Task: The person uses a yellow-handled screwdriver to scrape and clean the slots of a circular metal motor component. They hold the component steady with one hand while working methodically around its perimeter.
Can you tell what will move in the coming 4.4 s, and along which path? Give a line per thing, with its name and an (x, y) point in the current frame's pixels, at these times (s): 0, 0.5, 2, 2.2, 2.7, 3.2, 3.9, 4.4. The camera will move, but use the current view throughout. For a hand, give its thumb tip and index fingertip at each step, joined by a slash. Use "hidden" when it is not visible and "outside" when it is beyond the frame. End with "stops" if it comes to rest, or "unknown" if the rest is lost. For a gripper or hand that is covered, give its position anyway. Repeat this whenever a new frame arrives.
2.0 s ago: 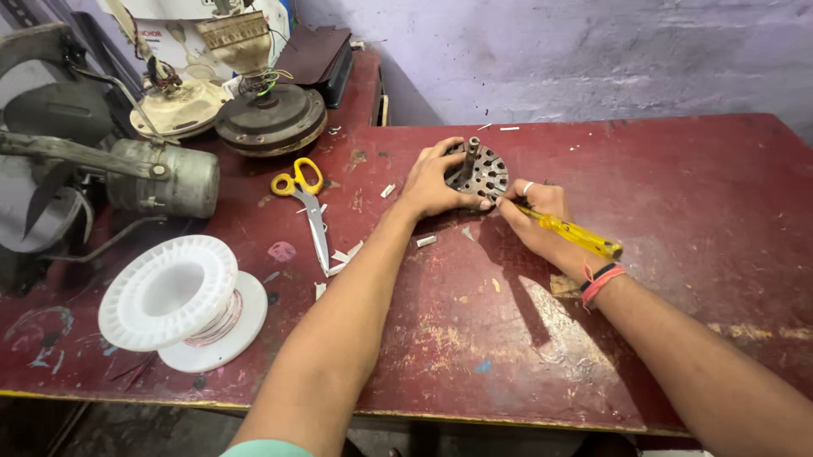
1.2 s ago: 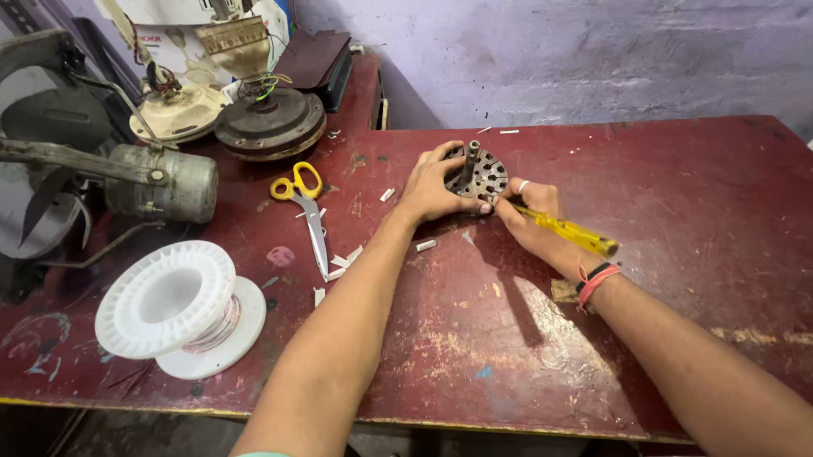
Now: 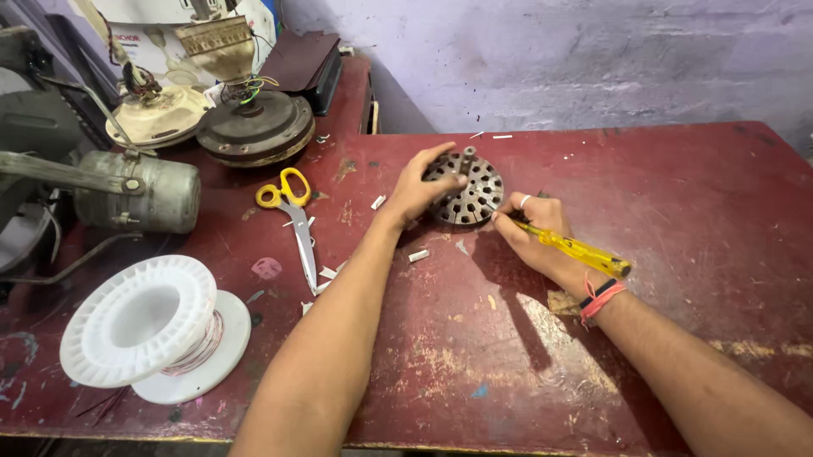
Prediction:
left hand: (465, 184)/(455, 144) (450, 173)/(438, 153) (459, 166)/(444, 149) stops

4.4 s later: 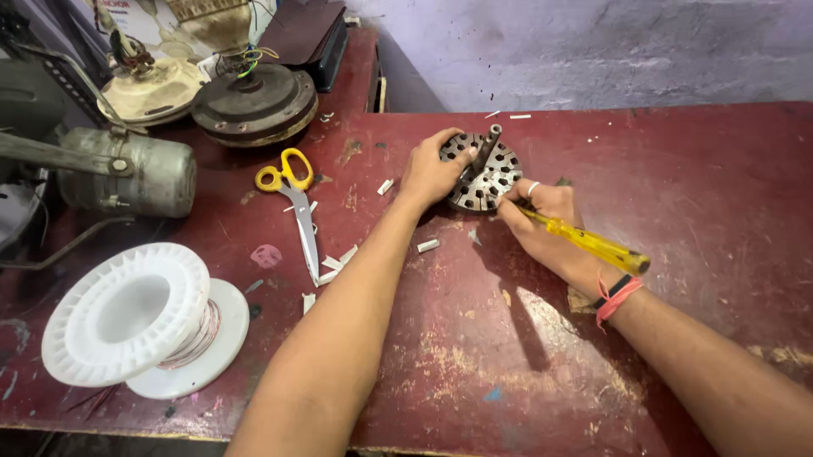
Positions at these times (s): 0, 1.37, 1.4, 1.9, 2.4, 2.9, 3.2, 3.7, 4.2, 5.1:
yellow-handled screwdriver: (575, 235) (569, 250) (569, 249) (554, 252) (558, 251) (573, 257) (571, 259) (563, 252) (572, 258) (569, 253)

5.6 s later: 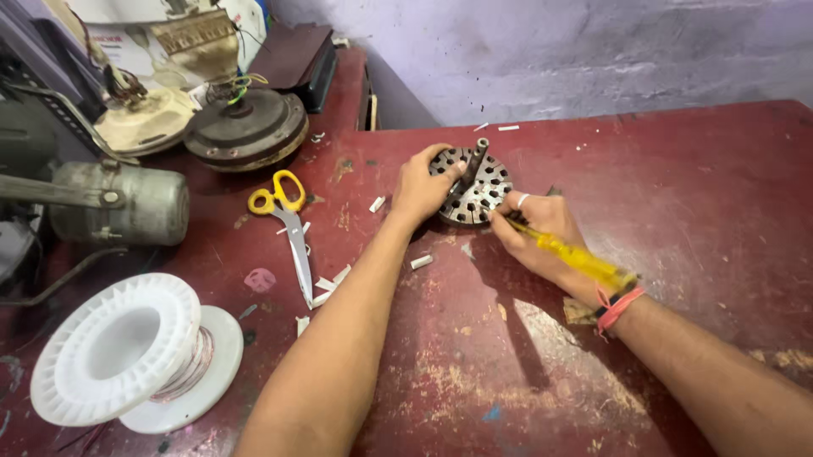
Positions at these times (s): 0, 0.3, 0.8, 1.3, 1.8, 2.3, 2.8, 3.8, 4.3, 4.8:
yellow-handled screwdriver: (567, 251) (663, 227) (636, 220) (603, 226) (590, 222) (580, 210) (561, 236) (568, 226) (566, 224) (569, 218)
left hand: (462, 166)/(448, 148) (460, 167)/(446, 150) (456, 167)/(441, 151) (439, 155)/(425, 151) (455, 157)/(439, 146) (464, 165)/(442, 149) stops
right hand: (498, 215)/(505, 217) (571, 170)/(570, 176) (554, 174)/(560, 176) (528, 197)/(529, 186) (519, 197)/(517, 193) (503, 181)/(506, 182) (501, 189)/(503, 193) (509, 182)/(509, 194) stops

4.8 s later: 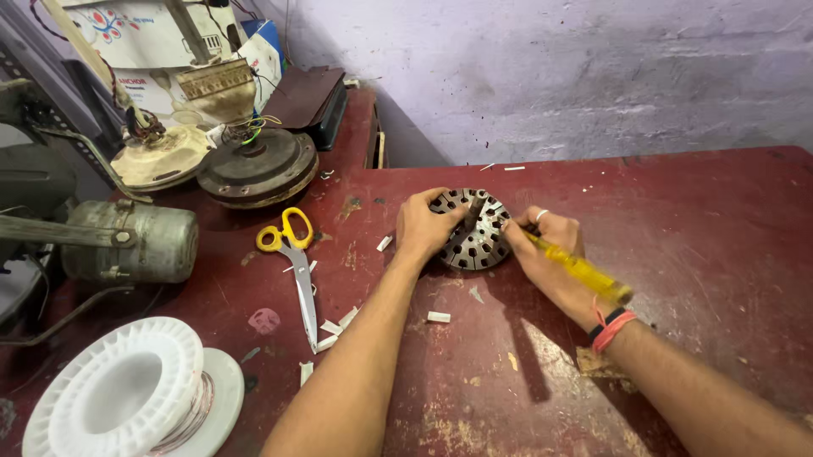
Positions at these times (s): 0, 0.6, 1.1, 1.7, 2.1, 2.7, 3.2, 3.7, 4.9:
yellow-handled screwdriver: (569, 261) (562, 279) (564, 269) (566, 268) (588, 260) (578, 266) (566, 259) (583, 264) (578, 255)

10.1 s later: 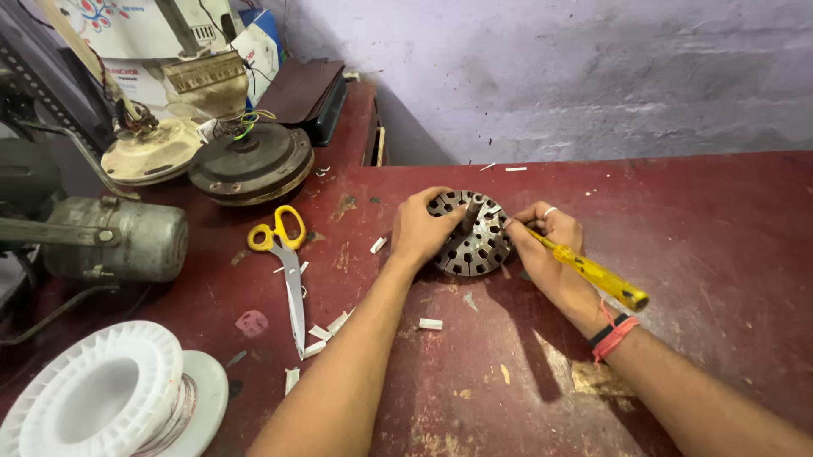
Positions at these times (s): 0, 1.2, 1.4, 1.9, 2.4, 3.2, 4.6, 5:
yellow-handled screwdriver: (577, 263) (560, 224) (551, 234) (571, 234) (576, 241) (607, 275) (573, 299) (571, 316)
round slotted metal motor stator with shaft: (469, 232) (468, 187) (469, 184) (468, 191) (474, 206) stops
left hand: (463, 207)/(448, 192) (465, 167)/(452, 148) (468, 163)/(454, 144) (473, 172)/(454, 155) (478, 184)/(456, 167) (479, 196)/(444, 164) (496, 254)/(480, 181) (499, 257)/(484, 190)
right hand: (514, 222)/(513, 229) (513, 172)/(515, 172) (511, 176)/(512, 174) (517, 180)/(516, 183) (528, 185)/(527, 190) (564, 204)/(564, 195) (511, 237)/(516, 235) (509, 246)/(514, 243)

